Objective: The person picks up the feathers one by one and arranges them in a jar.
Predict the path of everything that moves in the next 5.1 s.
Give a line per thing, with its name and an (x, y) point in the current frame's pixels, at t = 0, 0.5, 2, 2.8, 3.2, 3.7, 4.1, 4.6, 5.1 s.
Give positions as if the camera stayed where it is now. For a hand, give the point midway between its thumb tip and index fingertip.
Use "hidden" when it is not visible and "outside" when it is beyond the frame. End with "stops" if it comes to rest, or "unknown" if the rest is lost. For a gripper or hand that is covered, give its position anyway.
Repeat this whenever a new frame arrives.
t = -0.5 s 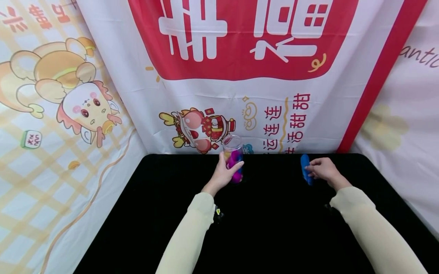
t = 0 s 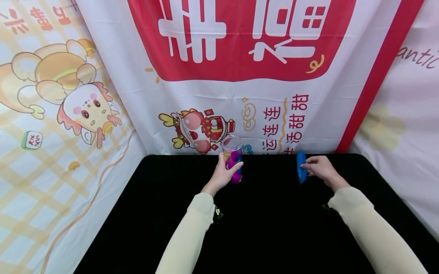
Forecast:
blue feather: (302, 167) (300, 165) (290, 159) (284, 156) (283, 155) (281, 153) (278, 153) (275, 152) (271, 150)
right hand: (298, 164) (296, 163) (286, 156) (282, 153) (280, 152) (279, 151) (275, 149) (272, 148) (269, 147)

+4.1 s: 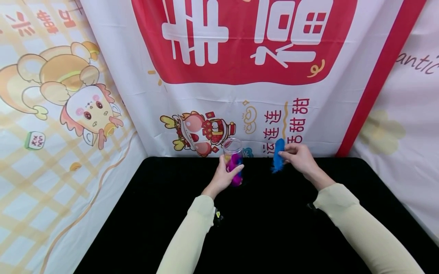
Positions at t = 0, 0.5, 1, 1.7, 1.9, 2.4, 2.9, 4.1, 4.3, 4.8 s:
blue feather: (279, 155) (276, 155) (272, 153) (267, 148) (265, 146) (263, 144) (259, 141) (248, 134) (246, 132) (242, 128)
right hand: (275, 152) (273, 151) (270, 149) (265, 145) (263, 144) (260, 141) (256, 139) (245, 130) (244, 129) (240, 125)

